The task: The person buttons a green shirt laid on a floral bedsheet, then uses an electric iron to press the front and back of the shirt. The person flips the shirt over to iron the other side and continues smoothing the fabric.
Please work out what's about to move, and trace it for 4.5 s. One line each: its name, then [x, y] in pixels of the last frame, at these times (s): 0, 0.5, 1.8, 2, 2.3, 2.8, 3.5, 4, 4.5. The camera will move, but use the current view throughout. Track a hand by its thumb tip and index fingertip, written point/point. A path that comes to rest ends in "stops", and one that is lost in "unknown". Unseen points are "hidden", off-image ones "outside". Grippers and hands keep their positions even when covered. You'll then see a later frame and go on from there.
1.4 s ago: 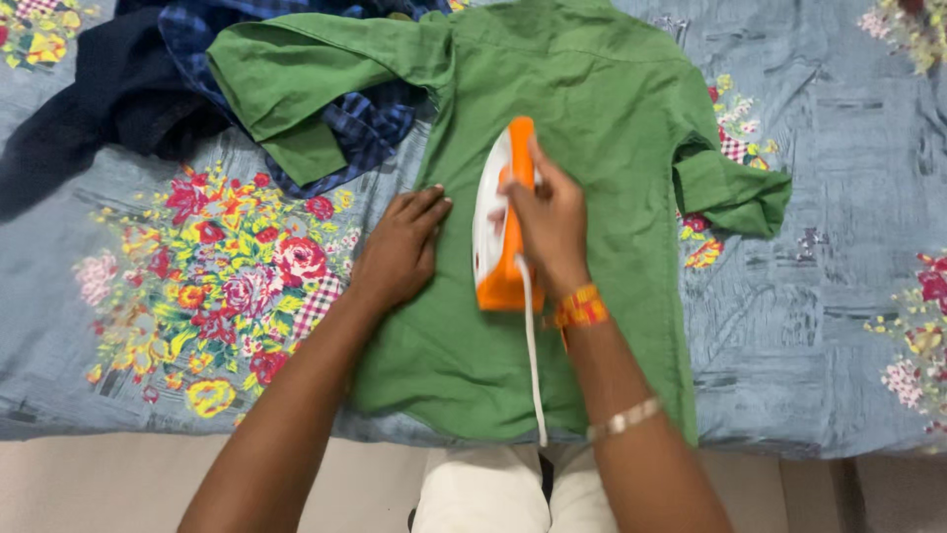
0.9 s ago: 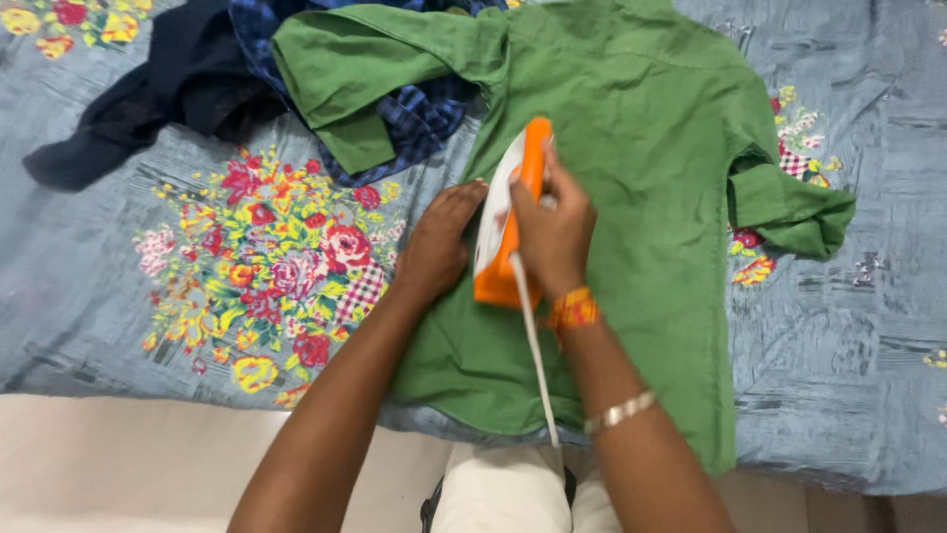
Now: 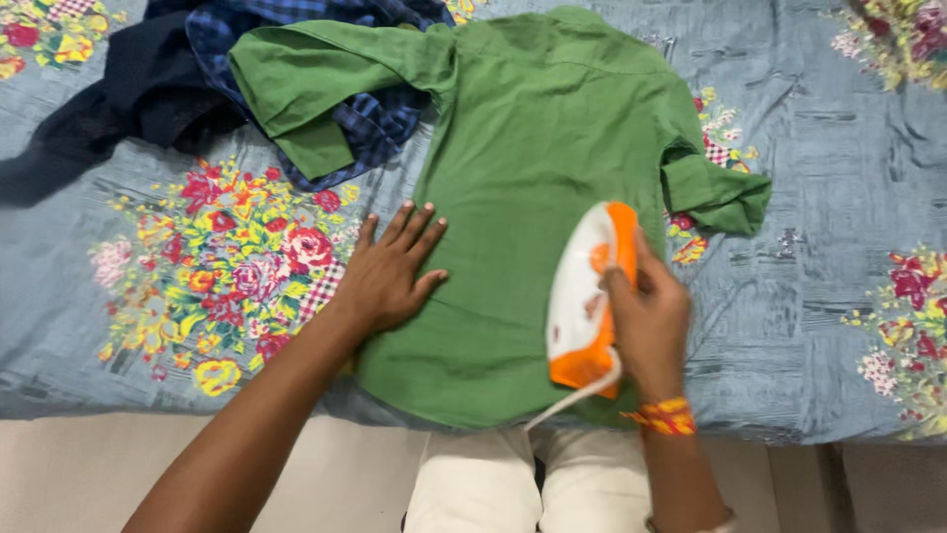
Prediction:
orange and white electric iron: [592, 299] [496, 342] [583, 199] [567, 255] [568, 168] [516, 232] [500, 233] [493, 130] [492, 130]
left hand: [445, 274]/[440, 219] [441, 299]/[443, 247] [507, 217]/[503, 192] [492, 175]/[482, 134] [491, 175]/[475, 132] [480, 167]/[463, 130] [456, 171]/[455, 130] [443, 169]/[441, 128] [440, 171]/[439, 131]
right hand: [610, 269]/[632, 226] [498, 322]/[513, 268] [597, 158]/[609, 128] [585, 221]/[599, 183] [586, 125]/[596, 96] [526, 198]/[538, 162] [501, 197]/[513, 161] [496, 86]/[502, 63] [494, 77]/[506, 48]

